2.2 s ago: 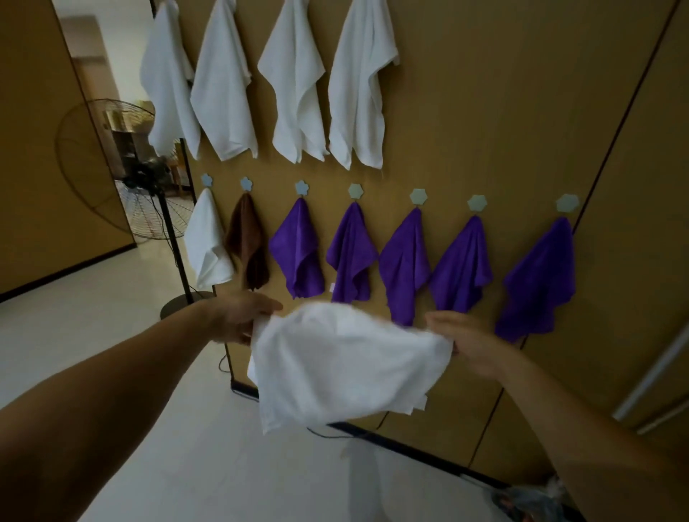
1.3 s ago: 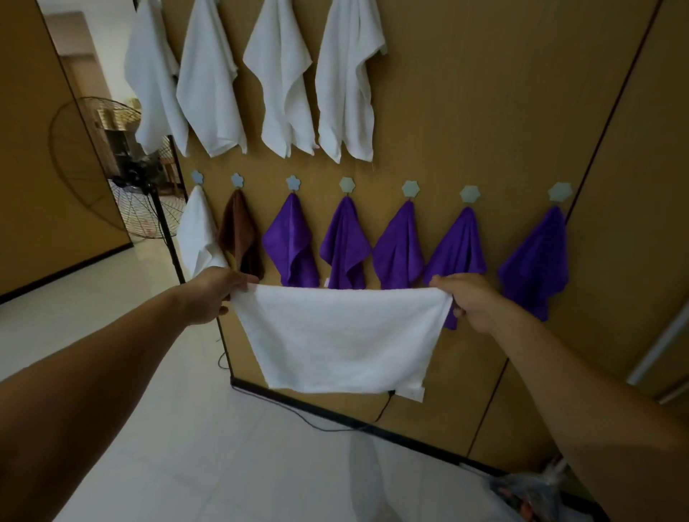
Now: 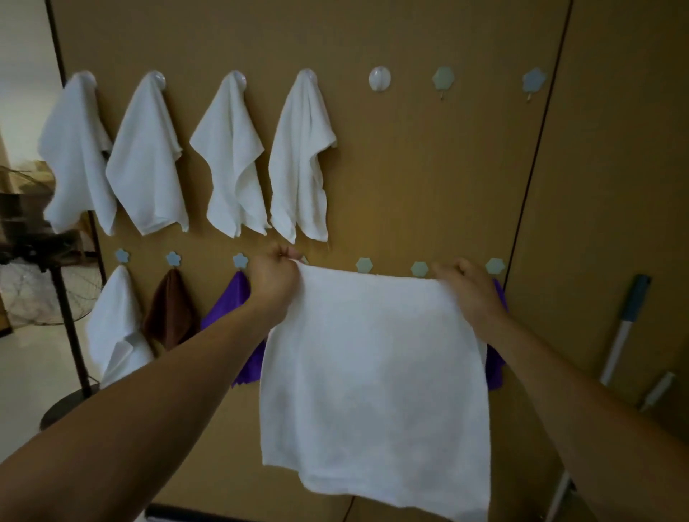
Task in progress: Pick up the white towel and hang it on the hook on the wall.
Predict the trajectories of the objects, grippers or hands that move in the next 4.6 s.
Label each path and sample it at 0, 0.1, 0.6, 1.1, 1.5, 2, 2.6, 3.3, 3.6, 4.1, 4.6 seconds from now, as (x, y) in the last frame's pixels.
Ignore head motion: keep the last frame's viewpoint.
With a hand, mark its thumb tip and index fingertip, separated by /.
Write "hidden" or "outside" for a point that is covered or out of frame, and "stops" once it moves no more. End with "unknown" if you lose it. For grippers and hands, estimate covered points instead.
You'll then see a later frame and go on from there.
white towel: (377, 385) (384, 368) (408, 262) (378, 180) (378, 158) (379, 161) (377, 160) (384, 167) (379, 177) (381, 166) (370, 177)
left hand: (284, 266)/(301, 255) (307, 241)/(322, 240) (389, 193)/(375, 212) (365, 92)/(363, 103) (357, 55)/(353, 62) (371, 95)/(359, 104) (382, 90)/(379, 91) (378, 124)/(381, 111) (374, 142)/(370, 135) (365, 206)/(355, 198) (296, 314)/(273, 309)
right hand: (432, 267)/(438, 276) (413, 275)/(421, 267) (428, 198)/(432, 199) (404, 97)/(409, 111) (395, 53)/(399, 57) (396, 94)/(398, 100) (373, 99)/(379, 77) (381, 113)/(383, 101) (385, 148)/(386, 135) (376, 200)/(389, 196) (318, 308)/(328, 301)

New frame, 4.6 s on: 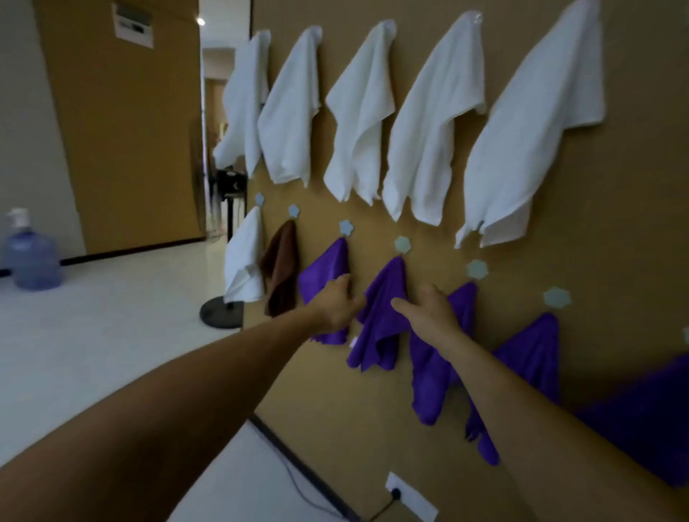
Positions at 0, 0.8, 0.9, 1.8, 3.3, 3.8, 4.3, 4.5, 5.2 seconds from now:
white towel: hidden outside outside outside outside outside (201, 511) (278, 461) (259, 459)
left hand: (364, 297)/(346, 284) outside outside outside outside (31, 309)/(109, 331) (243, 342)/(270, 355) (286, 345)/(303, 343) (263, 304)/(269, 312)
right hand: (390, 299)/(407, 295) outside outside outside outside (104, 334)/(89, 332) (289, 318)/(268, 332) (387, 310)/(365, 328) (385, 397)/(379, 406)

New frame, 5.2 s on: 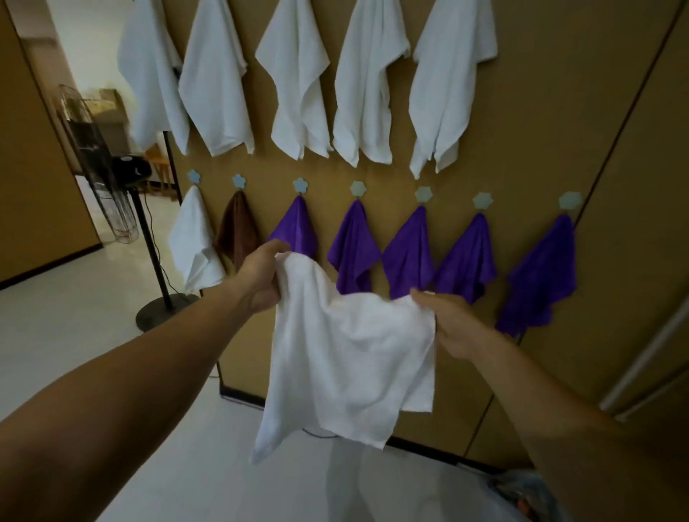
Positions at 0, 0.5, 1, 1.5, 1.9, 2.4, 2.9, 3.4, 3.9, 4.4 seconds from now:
white towel: (344, 361) (356, 358) (369, 364) (366, 361) (376, 362) (390, 326) (439, 330) (507, 250) (526, 155) (524, 105)
left hand: (296, 255)/(302, 260) (282, 285)/(288, 284) (288, 278)/(281, 277) (285, 269)/(278, 265) (294, 289)/(298, 278) (315, 239)/(311, 243) (401, 169)/(397, 179) (525, 124)/(491, 151) (539, 12)/(529, 28) outside
right hand: (412, 291)/(405, 302) (466, 278)/(461, 287) (489, 282)/(493, 310) (468, 300)/(476, 300) (457, 322)/(466, 304) (492, 260)/(502, 271) (488, 220)/(505, 207) (582, 135)/(610, 151) (593, 24)/(599, 34) outside

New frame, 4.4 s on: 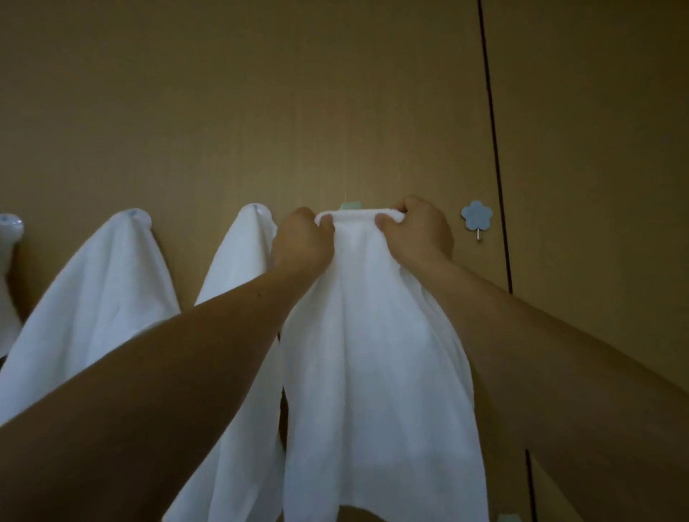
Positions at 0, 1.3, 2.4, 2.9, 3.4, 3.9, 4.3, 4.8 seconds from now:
white towel: (379, 371) (355, 385) (372, 405) (390, 426) (358, 402) stops
left hand: (323, 212)/(316, 228) (360, 251)/(348, 259) (354, 351)/(334, 327) (360, 360)/(327, 290) (314, 485)/(293, 380) unknown
right hand: (381, 212)/(390, 217) (361, 267)/(368, 257) (354, 341)/(378, 312) (367, 352)/(410, 311) (340, 459)/(382, 370) unknown

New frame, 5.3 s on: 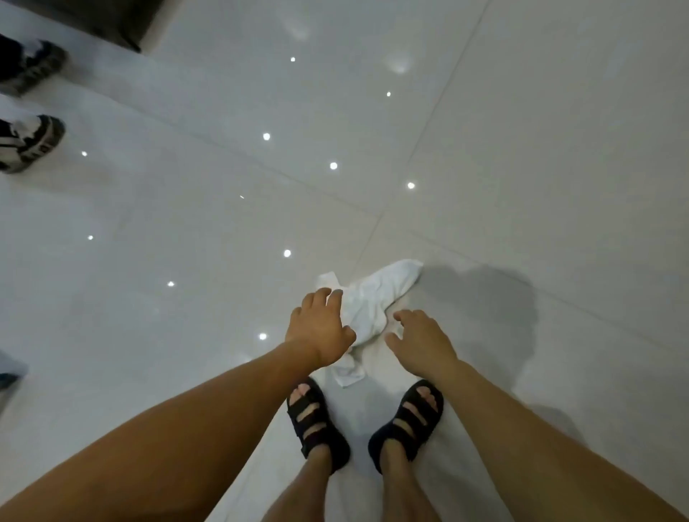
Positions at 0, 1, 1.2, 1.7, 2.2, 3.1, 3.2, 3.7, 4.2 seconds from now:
white towel: (368, 307) (389, 292) (459, 254) hidden hidden hidden hidden hidden hidden
left hand: (347, 325)/(337, 288) (404, 292)/(401, 275) (477, 220)/(479, 219) unknown
right hand: (387, 331)/(395, 313) (405, 255)/(421, 264) (513, 149)/(521, 133) unknown

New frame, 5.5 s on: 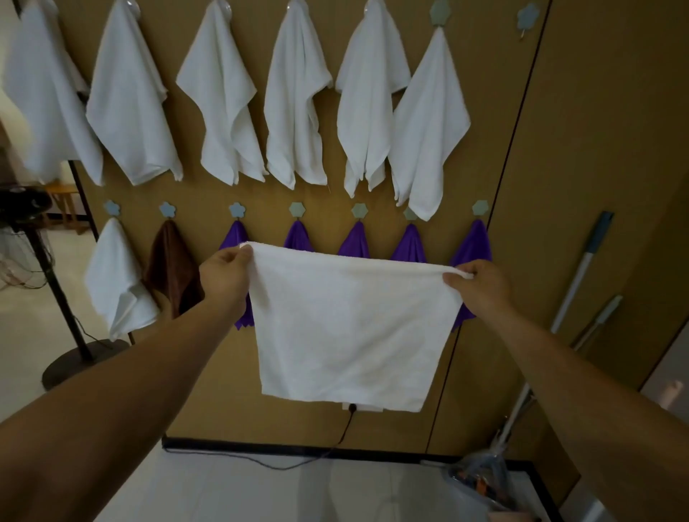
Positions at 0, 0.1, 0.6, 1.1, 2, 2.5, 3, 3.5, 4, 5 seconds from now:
white towel: (350, 328) (351, 323) (418, 317) (494, 257) (506, 178) (516, 121) (498, 129) (504, 137) stops
left hand: (245, 246)/(246, 250) (247, 235)/(249, 241) (352, 177)/(333, 185) (472, 169)/(444, 178) (522, 93)/(508, 96) (518, 9)/(513, 20) (503, 46)/(494, 54) (506, 56)/(510, 35) (511, 68)/(504, 73) (500, 131)/(480, 126)
right hand: (444, 274)/(453, 274) (454, 268)/(462, 271) (520, 219)/(511, 216) (549, 174)/(576, 187) (546, 93)/(553, 96) (554, 13)/(562, 17) (534, 45)/(546, 47) (534, 56)/(530, 49) (517, 76)/(523, 57) (532, 125)/(521, 153)

